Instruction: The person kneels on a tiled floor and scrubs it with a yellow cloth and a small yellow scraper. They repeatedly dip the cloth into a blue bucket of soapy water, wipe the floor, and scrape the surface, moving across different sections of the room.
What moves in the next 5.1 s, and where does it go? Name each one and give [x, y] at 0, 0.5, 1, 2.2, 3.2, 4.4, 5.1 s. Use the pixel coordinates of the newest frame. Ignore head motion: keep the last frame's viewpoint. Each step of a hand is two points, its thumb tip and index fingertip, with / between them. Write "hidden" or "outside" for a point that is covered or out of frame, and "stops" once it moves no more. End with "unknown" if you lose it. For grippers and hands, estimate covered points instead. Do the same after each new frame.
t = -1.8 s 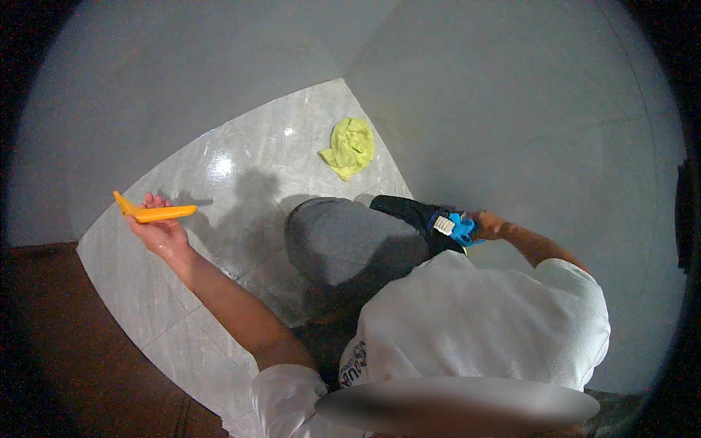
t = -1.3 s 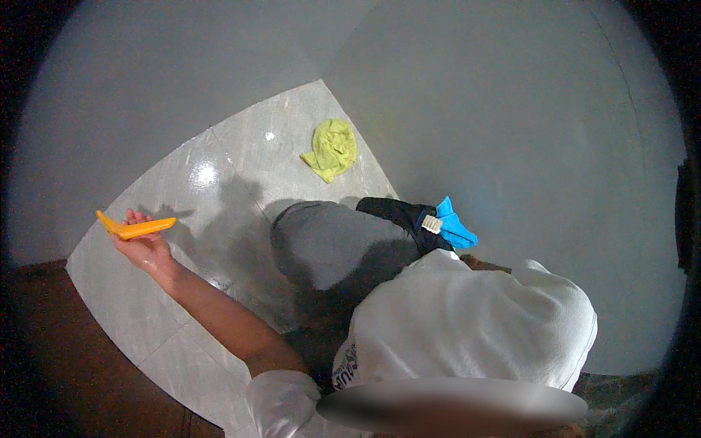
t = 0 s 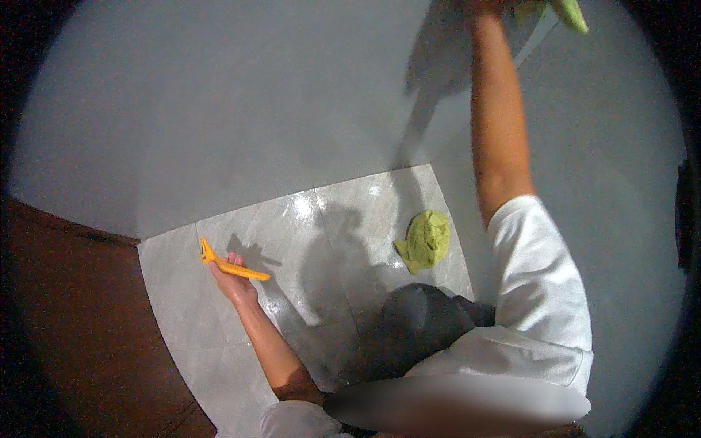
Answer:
yellow plastic scraper: [228, 267] [230, 274] [231, 273] [224, 270] [237, 259] [228, 294] [223, 313]
pale yellow-green cloth: [553, 11] [403, 178] [550, 46] [318, 190] [294, 179] hidden [177, 192]
left hand: [208, 263]/[223, 258] [210, 267]/[227, 266] [212, 267]/[228, 262] [208, 271]/[221, 263] [223, 255]/[235, 249] [213, 294]/[233, 284] [214, 311]/[228, 305]
right hand: outside [384, 178]/[390, 173] [503, 44]/[514, 38] [313, 193]/[308, 184] [294, 185]/[284, 176] unknown

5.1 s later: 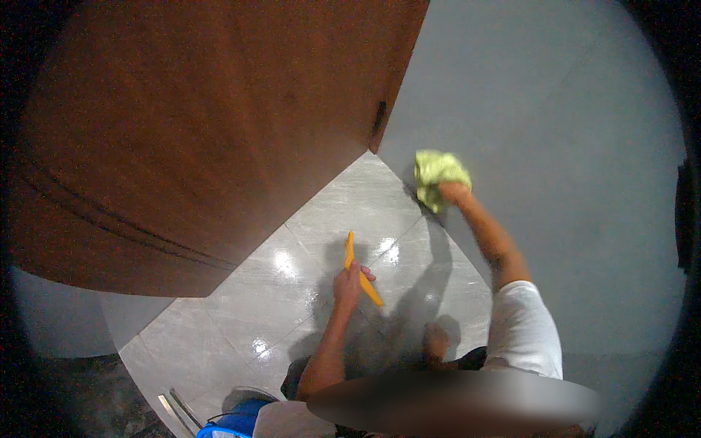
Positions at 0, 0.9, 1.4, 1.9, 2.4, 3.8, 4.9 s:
yellow plastic scraper: [357, 273] [348, 279] [328, 281] [343, 200] [416, 187] [415, 187] [395, 199]
pale yellow-green cloth: [439, 175] [427, 31] [399, 119] [391, 237] [413, 232] [413, 228] [411, 243]
left hand: [356, 263]/[366, 274] [344, 268]/[355, 278] [322, 270]/[336, 279] [350, 200]/[351, 192] [394, 110]/[388, 112] [372, 49]/[362, 48] [389, 221]/[385, 206]
right hand: [438, 183]/[436, 168] [408, 39]/[417, 26] [390, 131]/[388, 116] [376, 225]/[365, 202] [410, 216]/[410, 193] [410, 214]/[412, 196] [400, 224]/[397, 205]

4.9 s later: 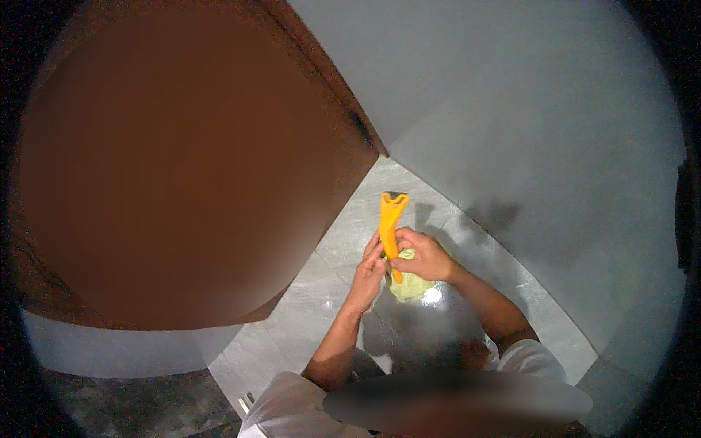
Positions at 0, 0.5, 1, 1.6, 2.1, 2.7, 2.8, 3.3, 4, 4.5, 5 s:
yellow plastic scraper: [389, 231] [338, 265] [376, 238] [382, 251] [384, 320] [369, 322] [369, 320] [401, 306] [407, 327] [416, 324] [491, 292]
pale yellow-green cloth: [410, 279] [494, 81] outside [650, 255] hidden outside outside hidden hidden hidden hidden
left hand: [385, 256]/[385, 237] [350, 275]/[354, 268] [388, 250]/[389, 246] [391, 265]/[396, 256] [400, 340]/[409, 308] [382, 342]/[392, 313] [383, 341]/[394, 311] [412, 327]/[422, 306] [415, 346]/[425, 325] [427, 341]/[435, 327] [483, 327]/[487, 309]
right hand: [395, 260]/[394, 236] [530, 53]/[529, 17] outside [643, 273]/[645, 261] unknown

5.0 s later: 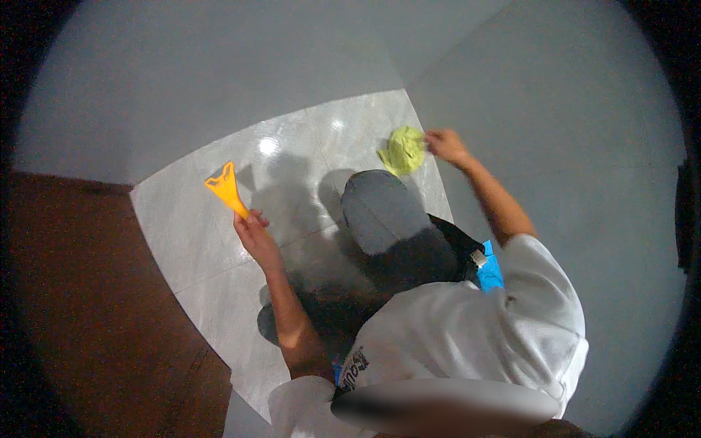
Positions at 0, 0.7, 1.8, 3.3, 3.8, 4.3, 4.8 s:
yellow plastic scraper: [232, 197] [419, 141] [418, 130] [403, 94] [416, 113] [325, 153] [290, 184]
yellow-green cloth: [403, 151] [403, 151] [403, 151] [403, 151] [403, 151] [370, 183] [381, 151]
left hand: [251, 214]/[244, 205] [393, 191]/[388, 166] [382, 185]/[386, 173] [382, 181]/[389, 173] [386, 183]/[385, 173] [338, 149]/[340, 150] [305, 182]/[306, 185]
right hand: [420, 143]/[422, 143] [417, 150]/[420, 140] [422, 134]/[420, 131] [405, 91]/[406, 87] [422, 114]/[419, 110] [385, 147]/[389, 143] [401, 107]/[409, 100]

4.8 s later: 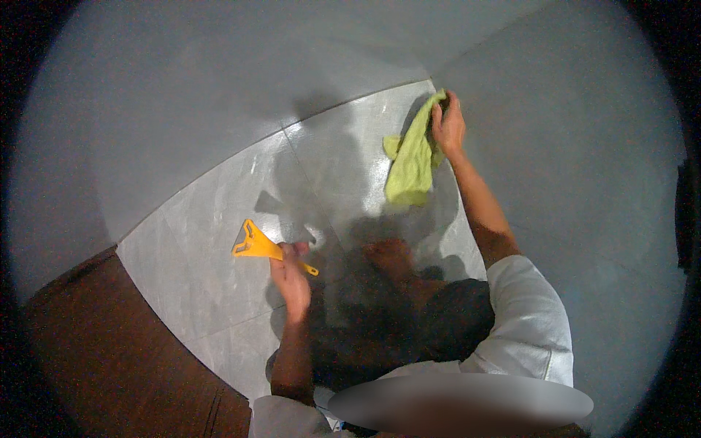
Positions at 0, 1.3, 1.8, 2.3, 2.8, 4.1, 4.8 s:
yellow plastic scraper: [269, 250] [249, 249] [251, 232] [250, 237] [247, 240] [295, 252] [255, 315]
yellow-green cloth: [414, 157] [317, 185] [374, 173] [376, 161] [429, 146] [411, 252] [381, 293]
left hand: [287, 247]/[291, 246] [253, 244]/[264, 239] [256, 226]/[266, 222] [255, 231]/[266, 227] [252, 235]/[261, 233] [307, 268]/[307, 262] [264, 333]/[271, 326]
right hand: [432, 106]/[444, 95] [300, 191]/[286, 177] [392, 152]/[382, 148] [357, 180]/[371, 157] [424, 154]/[432, 139] [393, 253]/[395, 242] [395, 317]/[393, 315]

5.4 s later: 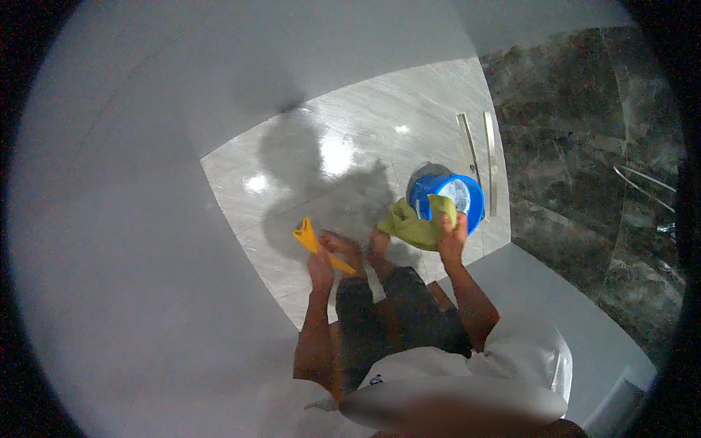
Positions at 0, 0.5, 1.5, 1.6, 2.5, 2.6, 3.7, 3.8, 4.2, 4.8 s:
yellow plastic scraper: [317, 246] [360, 215] hidden hidden hidden hidden [359, 208] stops
yellow-green cloth: [421, 223] [446, 207] [487, 220] [496, 227] [469, 207] [468, 206] [445, 176] [398, 166] [260, 200] [348, 121]
left hand: [322, 248]/[328, 245] [358, 226]/[353, 224] [460, 225]/[472, 193] [468, 225]/[482, 199] [472, 184]/[480, 196] [470, 183]/[478, 197] [429, 165]/[435, 161] [385, 166]/[391, 154] [248, 206]/[240, 198] [262, 183]/[255, 176]
right hand: [445, 217]/[447, 214] [457, 218]/[457, 214] [512, 225]/[509, 218] [523, 242]/[524, 233] [482, 214]/[479, 208] [477, 212]/[476, 210] [462, 183]/[452, 176] [419, 170]/[414, 164] [272, 215]/[262, 202] [340, 123]/[341, 114]

